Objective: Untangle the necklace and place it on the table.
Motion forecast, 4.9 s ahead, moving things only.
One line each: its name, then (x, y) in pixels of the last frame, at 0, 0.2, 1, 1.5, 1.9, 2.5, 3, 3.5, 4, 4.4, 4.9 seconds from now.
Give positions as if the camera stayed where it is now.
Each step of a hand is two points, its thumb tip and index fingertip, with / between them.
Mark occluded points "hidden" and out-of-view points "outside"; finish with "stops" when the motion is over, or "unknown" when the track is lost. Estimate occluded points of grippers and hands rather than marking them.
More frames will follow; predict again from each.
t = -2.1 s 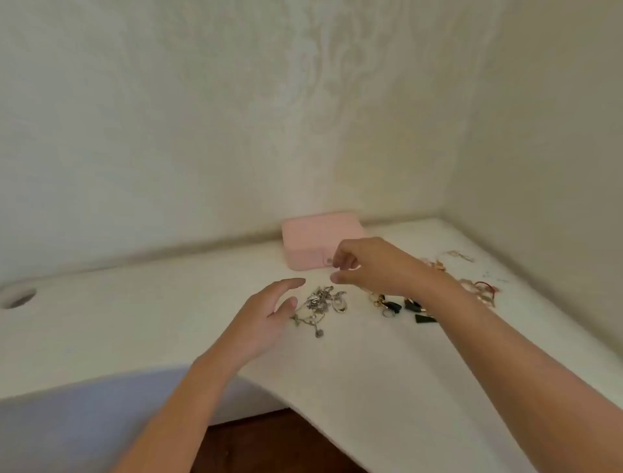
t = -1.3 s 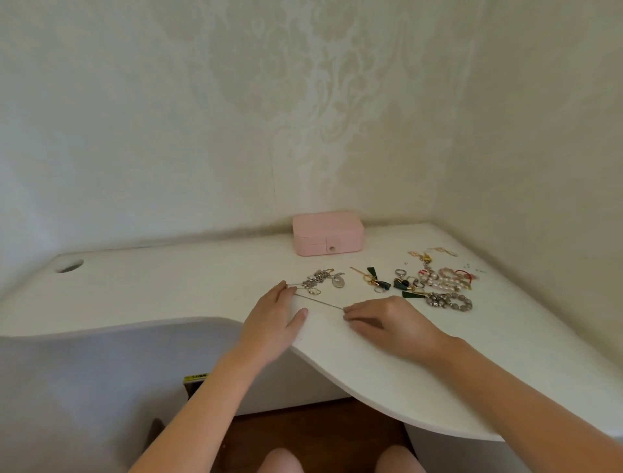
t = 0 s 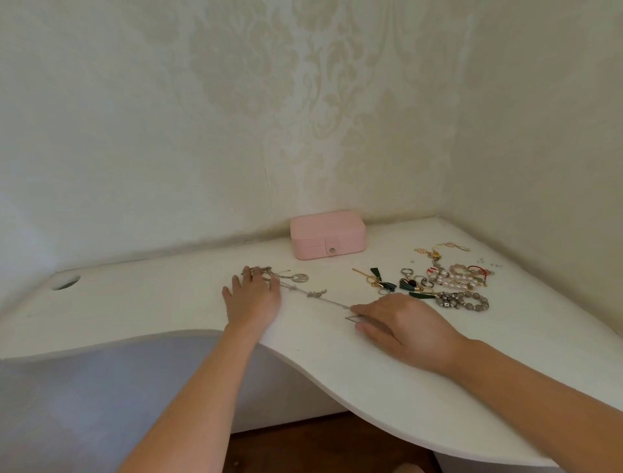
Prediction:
thin silver necklace with bow pendant: (310, 292) (319, 292) (315, 284) (305, 284) (302, 285) (311, 290) (329, 302) (323, 300) (334, 293) stops
silver necklace with small round pendant: (336, 304) (355, 306) (356, 313) (345, 296) (324, 292) (341, 298) (350, 312) (363, 318) (353, 332) (347, 333) (357, 329)
tangled silver chains with oval pendant: (271, 274) (264, 275) (255, 276) stops
left hand: (271, 276)/(256, 268) (266, 277)/(244, 270) (307, 291)/(286, 266) (290, 288)/(269, 271) (280, 288)/(275, 270) (278, 290)/(271, 277) (280, 290)/(263, 273) (366, 349)/(363, 303) (365, 388)/(374, 341) (339, 319)/(343, 312) (362, 329)/(336, 290)
right hand: (357, 320)/(348, 310) (365, 295)/(376, 314) (341, 292)/(325, 288) (362, 295)/(342, 296) (363, 302)/(322, 286) (373, 292)/(355, 299) (357, 289)/(354, 293) (344, 296)/(341, 295) (368, 282)/(358, 281) (371, 287)/(363, 287) (373, 281)/(365, 281)

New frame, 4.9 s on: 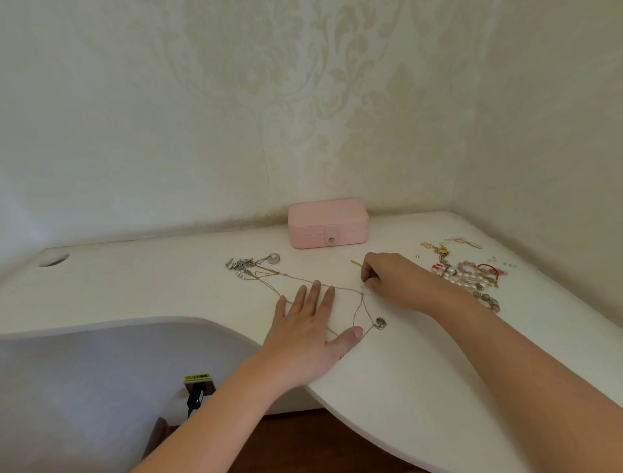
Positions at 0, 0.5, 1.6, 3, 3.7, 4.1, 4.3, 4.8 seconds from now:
thin silver necklace with bow pendant: (333, 287) (367, 267) (470, 206) (280, 244) (185, 264) stops
silver necklace with small round pendant: (353, 325) (350, 334) (316, 336) stops
left hand: (357, 326)/(331, 283) (347, 344)/(324, 290) (285, 326)/(285, 279) (220, 254)/(228, 251) (141, 266)/(148, 269) (144, 270)/(147, 268) (149, 269)/(139, 262) (247, 286)/(242, 263)
right hand: (373, 275)/(364, 274) (398, 230)/(388, 239) (492, 162)/(475, 161) (313, 230)/(309, 240) (213, 243)/(212, 243) (223, 227)/(228, 222) (277, 241)/(274, 245) (369, 342)/(358, 328)

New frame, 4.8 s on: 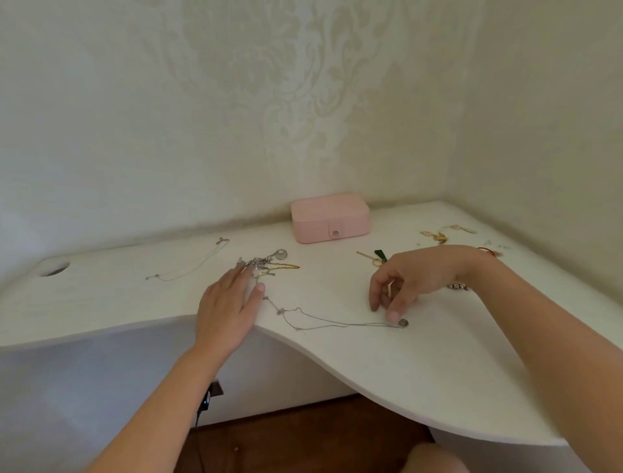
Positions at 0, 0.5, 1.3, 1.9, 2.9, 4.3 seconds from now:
silver necklace with small round pendant: (326, 323) (341, 323) (382, 309) (351, 310) (360, 282) (141, 293)
left hand: (262, 281)/(253, 260) (276, 303)/(278, 275) (347, 313)/(350, 279) (305, 321)/(302, 312) (366, 284)/(357, 264) (94, 294)/(109, 284)
right hand: (386, 324)/(374, 313) (418, 335)/(418, 325) (448, 329)/(447, 319) (421, 327)/(424, 318) (368, 259)/(362, 261) (188, 286)/(166, 289)

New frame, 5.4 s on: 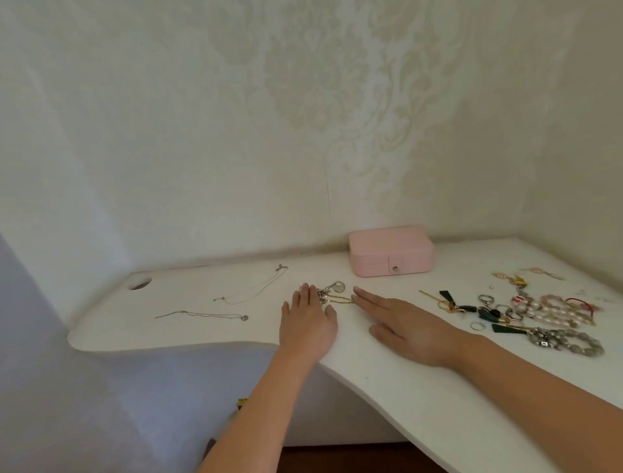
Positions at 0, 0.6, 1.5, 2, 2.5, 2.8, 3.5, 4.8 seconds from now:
tangled silver chains with oval pendant: (327, 292) (340, 309) (347, 302) (348, 304) (353, 300) (367, 288) (369, 293) (344, 278)
gold necklace with pearls: (341, 299) (343, 313) (358, 364) (318, 348) (330, 341) (346, 334) (390, 292) (401, 267)
left hand: (325, 303)/(307, 280) (348, 333)/(347, 327) (334, 289)/(330, 298) (336, 298)/(332, 301) (352, 270)/(365, 289) (368, 265)/(385, 273) (362, 267)/(368, 282) (314, 251)/(326, 250)
right hand: (369, 324)/(352, 290) (365, 326)/(344, 299) (392, 320)/(414, 317) (370, 313)/(376, 319) (342, 319)/(361, 328) (361, 311)/(371, 326) (400, 277)/(400, 281) (440, 249)/(431, 271)

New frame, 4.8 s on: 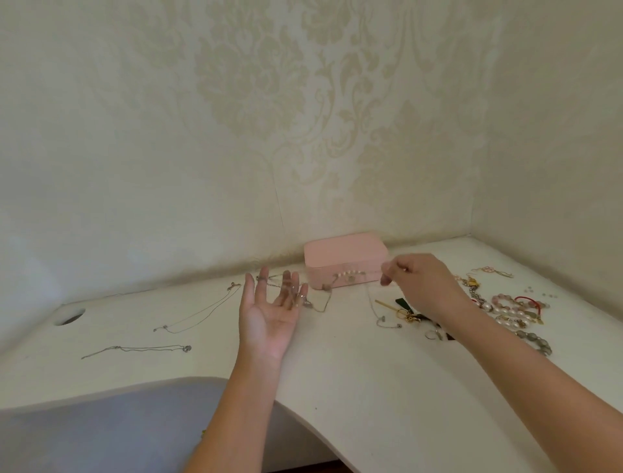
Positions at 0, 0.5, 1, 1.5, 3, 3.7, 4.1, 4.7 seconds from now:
tangled silver chains with oval pendant: (295, 294) (307, 334) (304, 333) (312, 339) (333, 332) (361, 329) (326, 324) (337, 332)
gold necklace with pearls: (352, 278) (356, 339) (328, 340) (372, 318) (419, 263) (423, 252) (379, 293) (391, 349)
left hand: (259, 267)/(274, 264) (298, 290)/(292, 264) (297, 284)/(295, 258) (302, 283)/(302, 263) (310, 306)/(280, 295) (376, 304)/(377, 313) (311, 271)/(316, 277) (343, 282)/(355, 288)
right hand: (388, 257)/(381, 280) (371, 312)/(377, 309) (328, 332)/(328, 329) (370, 276)/(356, 267) (435, 207)/(419, 191) (467, 191)/(463, 167) (405, 268)/(398, 270) (351, 316)/(356, 317)

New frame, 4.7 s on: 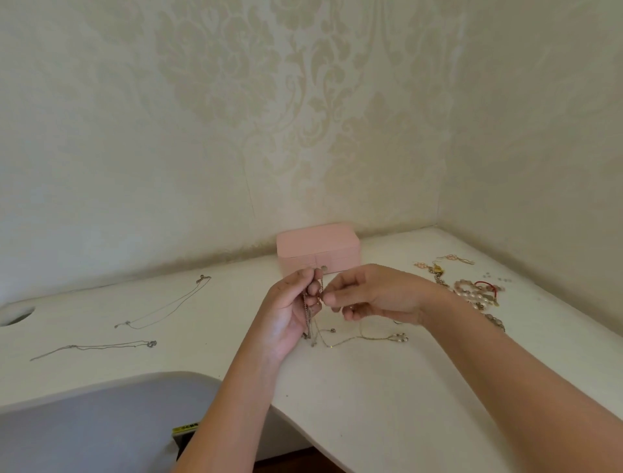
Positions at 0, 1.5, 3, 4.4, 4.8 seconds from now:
tangled silver chains with oval pendant: (309, 320) (312, 324) (304, 329) (325, 322) (303, 325)
gold necklace with pearls: (360, 335) (361, 332) (358, 333) (407, 225) (397, 222)
left hand: (314, 271)/(326, 277) (308, 267)/(306, 282) (297, 262)/(312, 254) (341, 280)/(357, 312) (299, 260)/(306, 270)
right hand: (322, 303)/(327, 305) (339, 266)/(329, 280) (323, 286)/(323, 283) (453, 172)/(444, 158) (461, 168)/(452, 158)

